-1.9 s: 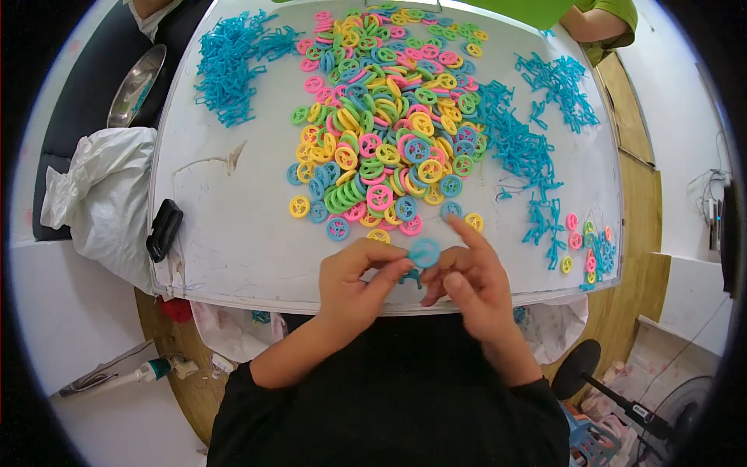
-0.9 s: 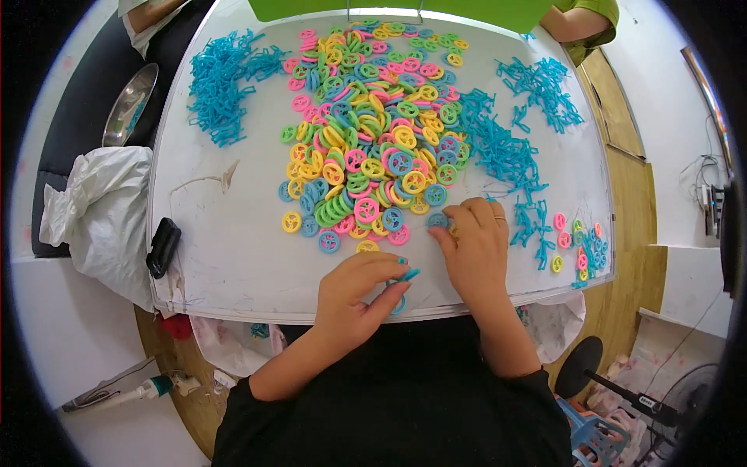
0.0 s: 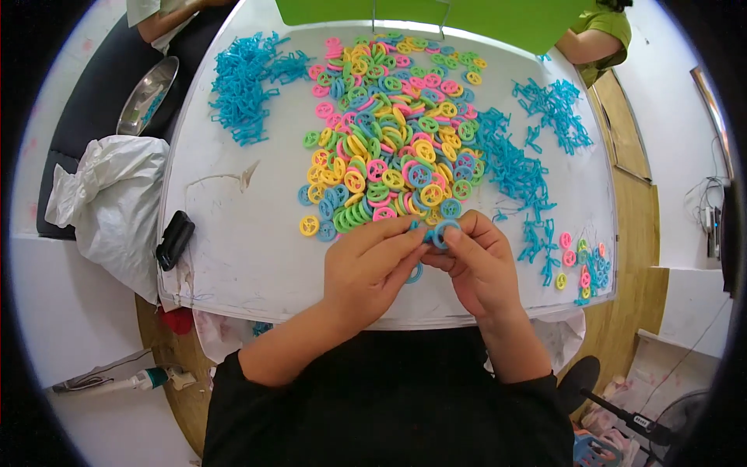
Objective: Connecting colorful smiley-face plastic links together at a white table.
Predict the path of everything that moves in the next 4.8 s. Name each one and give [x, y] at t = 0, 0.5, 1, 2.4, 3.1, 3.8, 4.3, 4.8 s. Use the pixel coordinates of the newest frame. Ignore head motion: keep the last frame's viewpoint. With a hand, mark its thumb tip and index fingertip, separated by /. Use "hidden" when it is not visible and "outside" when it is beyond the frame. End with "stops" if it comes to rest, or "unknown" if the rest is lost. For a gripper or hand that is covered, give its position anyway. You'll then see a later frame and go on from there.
blue toy bicycle frame with blue wheel: [420, 249] [424, 233] [415, 239] hidden hidden hidden hidden hidden
blue toy bicycle frame: hidden hidden hidden hidden [550, 265] [548, 247] [483, 253] [386, 205]
left hand: [418, 252]/[420, 234] [427, 240]/[431, 206] [430, 248]/[427, 212] [384, 204]/[389, 194] [395, 226]/[402, 219] [397, 224]/[405, 217] [412, 242]/[417, 215] [396, 216]/[397, 199]
right hand: [453, 233]/[451, 235] [460, 229]/[454, 199] [455, 243]/[443, 212] [545, 209]/[544, 201] [511, 294]/[512, 282] [550, 250]/[552, 234] [508, 251]/[503, 238] [467, 226]/[464, 200]

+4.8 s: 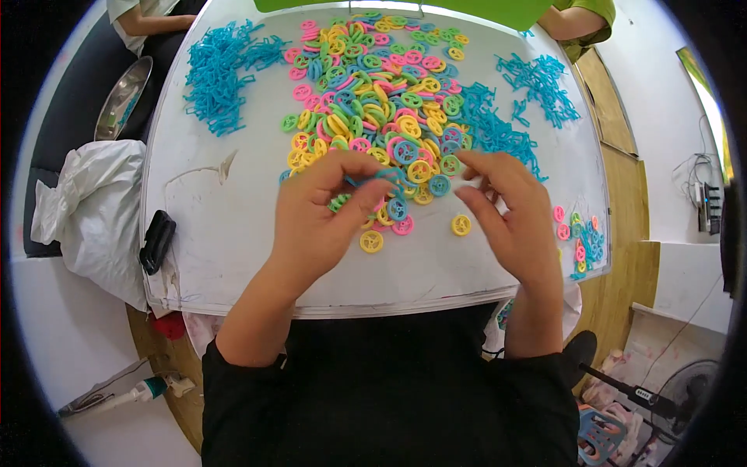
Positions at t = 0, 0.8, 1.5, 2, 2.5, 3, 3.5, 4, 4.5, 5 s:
blue toy bicycle frame: [376, 181] [414, 207] [424, 205] [422, 213] [416, 211] [395, 220] [415, 213] [347, 146] [409, 187] [411, 194]
yellow plastic wheel: [461, 224] [444, 196] [439, 193] [437, 202] [437, 203] [422, 227] [407, 249] [347, 189] [398, 228] [399, 233]
yellow plastic wheel: hidden hidden hidden hidden hidden [418, 193] [427, 185] [434, 177] [433, 187] [449, 192]
left hand: [386, 192]/[387, 175] [407, 209]/[412, 190] [412, 209]/[420, 194] [416, 217]/[414, 203] [416, 213]/[412, 201] [399, 197]/[389, 192] [413, 232]/[415, 194] [345, 159]/[340, 137] [403, 206]/[404, 183] [407, 210]/[404, 187]
right hand: [462, 199]/[457, 173] [447, 196]/[445, 189] [444, 184]/[435, 181] [438, 215]/[442, 171] [435, 220]/[439, 176] [411, 252]/[409, 240] [437, 221]/[433, 199] [430, 187]/[433, 172] [441, 179]/[436, 182] [455, 182]/[447, 183]

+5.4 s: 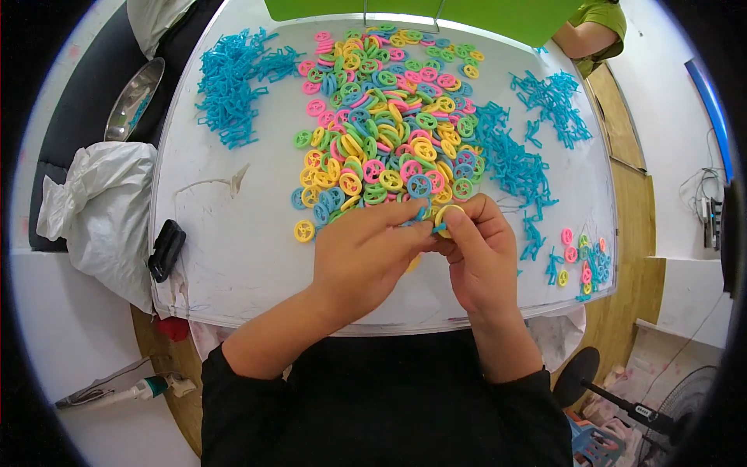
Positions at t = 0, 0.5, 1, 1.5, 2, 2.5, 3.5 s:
blue toy bicycle frame: [427, 223] [417, 240] [433, 239] [553, 342] hidden hidden hidden
yellow plastic wheel: [447, 221] [446, 237] [449, 234] [567, 335] hidden hidden hidden
blue toy bicycle frame: [532, 243] [532, 243] [532, 243] [532, 243] [524, 247] [515, 251] [435, 255]
left hand: [417, 237]/[418, 222] [425, 257]/[423, 217] [427, 258]/[428, 224] [409, 235]/[408, 199] [394, 224]/[400, 206] [413, 245]/[418, 216] [427, 269]/[435, 238]
right hand: [455, 211]/[449, 212] [443, 252]/[438, 210] [445, 246]/[437, 216] [559, 341]/[559, 328] [552, 259]/[558, 253] [523, 260]/[527, 250] [456, 256]/[449, 239]

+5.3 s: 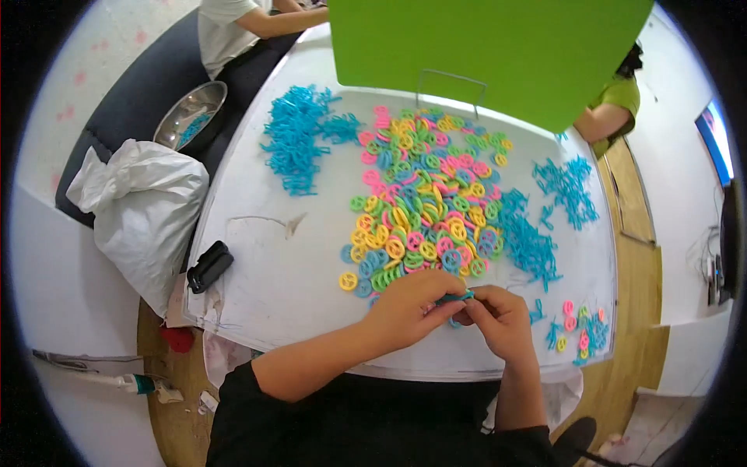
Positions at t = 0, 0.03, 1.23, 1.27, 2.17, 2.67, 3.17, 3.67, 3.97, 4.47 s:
blue toy bicycle frame: [455, 298] [454, 297] [458, 283] [458, 284] [449, 297] [470, 325] [458, 294] [458, 299] [460, 297] [467, 299]
green plastic wheel: [468, 295] [468, 294] [470, 287] [470, 287] [466, 294] [475, 328] [466, 311] [462, 321] [460, 312] hidden
green plastic wheel: hidden hidden hidden hidden [477, 264] [477, 264] [472, 276] [467, 290] stops
left hand: [457, 308]/[462, 294] [456, 307]/[461, 293] [446, 299]/[452, 288] [447, 299]/[452, 288] [452, 312]/[450, 288] [448, 344]/[467, 328] [440, 292]/[456, 273] [447, 295]/[449, 286] [445, 300]/[452, 286] [449, 312]/[452, 304]
right hand: [464, 305]/[463, 301] [464, 302]/[462, 298] [480, 277]/[477, 281] [479, 278]/[476, 281] [469, 306]/[467, 285] [481, 320]/[468, 316] [481, 278]/[480, 259] [474, 287]/[468, 282] stops

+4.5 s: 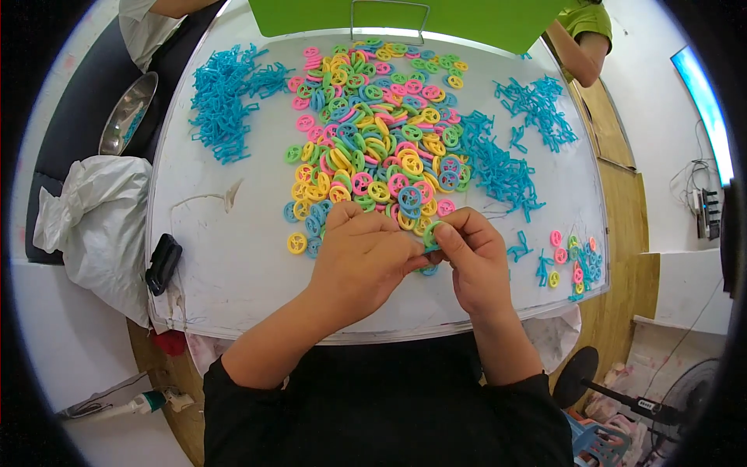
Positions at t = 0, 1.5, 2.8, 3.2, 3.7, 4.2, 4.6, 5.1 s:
blue toy bicycle frame: [428, 250] [548, 351] hidden hidden hidden hidden hidden hidden
green plastic wheel: [435, 236] [554, 340] hidden hidden hidden hidden hidden hidden
blue toy bicycle frame: [519, 246] [519, 246] [410, 237] [400, 230] [373, 203] [408, 221] [420, 231] [419, 242]
yellow plastic wheel: hidden hidden hidden hidden [424, 229] [432, 230] [441, 230] [439, 229]
left hand: [416, 263]/[417, 254] [388, 233]/[392, 215] [422, 269]/[409, 223] [410, 239]/[405, 208] [377, 213]/[374, 190] [402, 235]/[409, 209] [410, 245]/[413, 224] [413, 250]/[419, 230]
right hand: [438, 230]/[434, 228] [558, 337]/[554, 339] [414, 247]/[421, 234] [430, 242]/[427, 231] [434, 246]/[435, 231] [446, 245]/[443, 227] [447, 224]/[436, 220] [446, 225]/[441, 203]

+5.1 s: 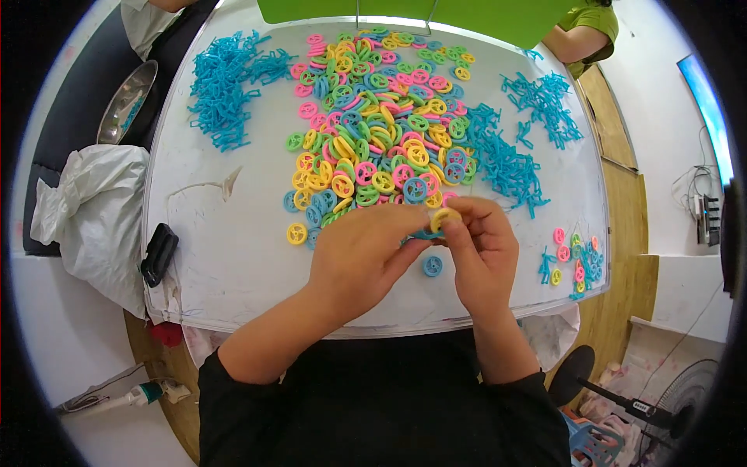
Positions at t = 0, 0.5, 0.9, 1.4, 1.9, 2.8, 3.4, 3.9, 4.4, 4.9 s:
blue toy bicycle frame: [425, 235] [416, 239] [442, 271] [379, 192] [408, 218] [428, 240] [430, 235] [425, 244] [443, 246] hidden
yellow plastic wheel: [445, 221] [444, 236] [466, 254] [408, 206] [427, 230] [444, 261] [425, 250] [419, 268] hidden hidden
yellow plastic wheel: hidden hidden hidden [369, 262] [397, 282] [448, 238] [446, 222] [441, 236] [452, 243] hidden
left hand: [417, 242]/[424, 222] [422, 254]/[420, 217] [431, 287]/[444, 263] [366, 193]/[362, 167] [400, 219]/[401, 201] [422, 242]/[424, 229] [421, 240]/[423, 229] [422, 249]/[422, 238] [426, 261]/[428, 240] [400, 231]/[408, 223]
right hand: [452, 217]/[447, 194] [450, 245]/[442, 215] [473, 242]/[451, 236] [384, 289]/[378, 267] [409, 290]/[404, 274] [453, 230]/[449, 228] [449, 221]/[449, 208] [438, 255]/[441, 210] [459, 249]/[445, 222] [537, 342]/[545, 329]

